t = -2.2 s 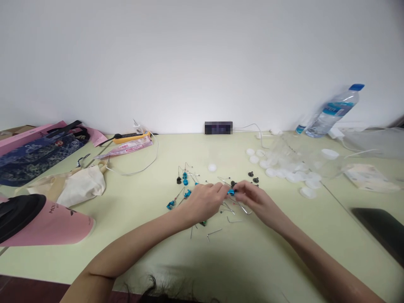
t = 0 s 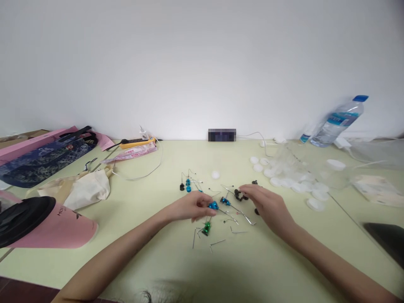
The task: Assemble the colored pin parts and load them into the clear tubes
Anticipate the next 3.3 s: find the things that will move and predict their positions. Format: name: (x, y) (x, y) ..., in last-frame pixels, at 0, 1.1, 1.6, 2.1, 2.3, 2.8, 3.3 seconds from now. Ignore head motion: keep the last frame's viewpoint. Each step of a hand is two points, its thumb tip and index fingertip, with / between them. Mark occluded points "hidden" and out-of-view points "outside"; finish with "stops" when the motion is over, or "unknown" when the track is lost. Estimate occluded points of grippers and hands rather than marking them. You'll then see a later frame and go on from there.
left hand: (217, 212)/(210, 218) (205, 210)/(209, 199) (206, 208)/(209, 197) (206, 206)/(209, 197) (207, 207)/(210, 197) stops
right hand: (250, 197)/(237, 193) (225, 137)/(227, 129) (228, 133)/(227, 129) (225, 134)/(228, 129) stops

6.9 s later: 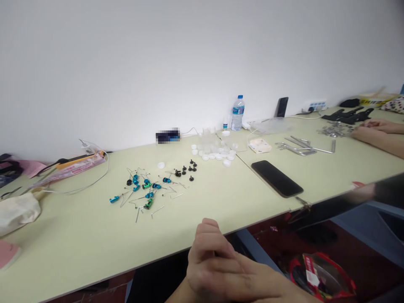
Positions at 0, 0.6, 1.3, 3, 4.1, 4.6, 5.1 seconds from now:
large black smartphone: (276, 178) (276, 178) (276, 178) (264, 174) (194, 215) (196, 219) (195, 233)
right hand: (233, 257)/(206, 252) outside/(234, 215) (285, 275)/(247, 186) (261, 184)/(273, 178) (197, 236)/(195, 201) (210, 259)/(205, 205) (212, 256)/(202, 214)

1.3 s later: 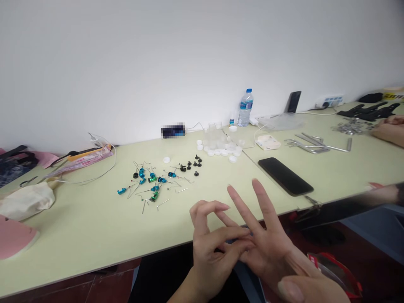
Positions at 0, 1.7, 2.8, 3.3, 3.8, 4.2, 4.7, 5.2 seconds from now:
large black smartphone: (285, 176) (272, 172) (200, 209) (202, 213) (201, 227) (199, 229) (200, 232) (210, 219)
left hand: (243, 236)/(249, 234) (213, 219)/(218, 221) (177, 192)/(173, 177) (183, 199)/(181, 174) (175, 196)/(173, 193) (170, 202)/(171, 195) (181, 198)/(171, 200) (191, 212)/(182, 177)
right hand: (299, 274)/(256, 182) (269, 181)/(281, 175) (204, 229)/(200, 196) (216, 252)/(210, 200) (218, 250)/(207, 208) (220, 253)/(205, 211) (220, 257)/(208, 214) (234, 247)/(212, 205)

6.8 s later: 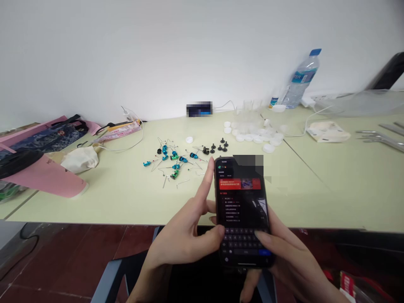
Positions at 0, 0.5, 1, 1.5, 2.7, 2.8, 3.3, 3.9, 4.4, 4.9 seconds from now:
large black smartphone: (243, 211) (244, 212) (238, 220) (236, 222) (245, 211) (245, 211) (246, 213) (231, 223) (239, 217) (239, 218)
left hand: (229, 228)/(207, 165) (231, 227)/(209, 164) (222, 207)/(209, 167) (220, 207)/(206, 166) (234, 226)/(213, 162) (235, 227)/(213, 163) (234, 224)/(214, 164) (209, 189)/(198, 181) (213, 197)/(210, 165) (220, 200)/(211, 164)
right hand: (256, 227)/(239, 190) (262, 241)/(243, 189) (260, 253)/(240, 196) (261, 252)/(232, 201) (257, 222)/(246, 190) (255, 222)/(245, 190) (262, 238)/(243, 195) (251, 253)/(237, 201) (264, 253)/(239, 197) (266, 255)/(239, 198)

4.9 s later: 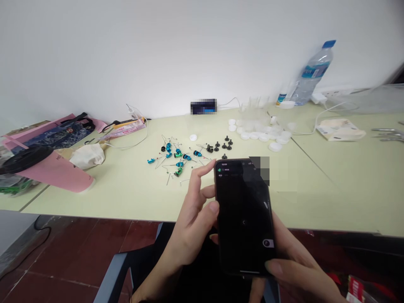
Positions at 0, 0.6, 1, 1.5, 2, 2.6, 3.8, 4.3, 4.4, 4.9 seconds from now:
large black smartphone: (244, 217) (244, 217) (244, 217) (244, 213) (244, 214) (242, 221) (239, 220) (237, 219) stops
left hand: (224, 198)/(216, 162) (224, 198)/(216, 163) (225, 198)/(215, 162) (225, 202)/(213, 164) (226, 200)/(215, 165) (221, 193)/(210, 173) (221, 189)/(206, 175) (226, 190)/(206, 177) stops
right hand: (272, 256)/(243, 197) (271, 256)/(243, 197) (271, 256)/(243, 197) (265, 255)/(243, 194) (266, 252)/(243, 194) (269, 257)/(241, 199) (264, 251)/(243, 198) (260, 253)/(241, 199) (260, 253)/(241, 198) (257, 255)/(245, 202)

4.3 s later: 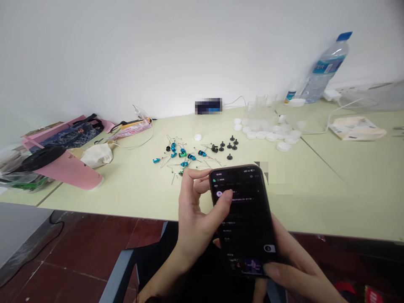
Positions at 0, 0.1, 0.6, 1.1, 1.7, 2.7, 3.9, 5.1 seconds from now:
large black smartphone: (242, 221) (242, 221) (241, 221) (257, 214) (258, 213) (257, 214) (258, 214) (245, 222)
left hand: (231, 191)/(210, 177) (232, 192)/(211, 177) (234, 192)/(212, 178) (238, 202)/(228, 159) (240, 199)/(227, 158) (238, 203)/(227, 158) (246, 210)/(227, 157) (221, 189)/(214, 175)
right hand: (267, 257)/(246, 201) (267, 257)/(247, 200) (264, 259)/(251, 203) (280, 250)/(251, 197) (286, 231)/(252, 193) (282, 263)/(250, 197) (281, 263)/(253, 196) (272, 265)/(246, 201)

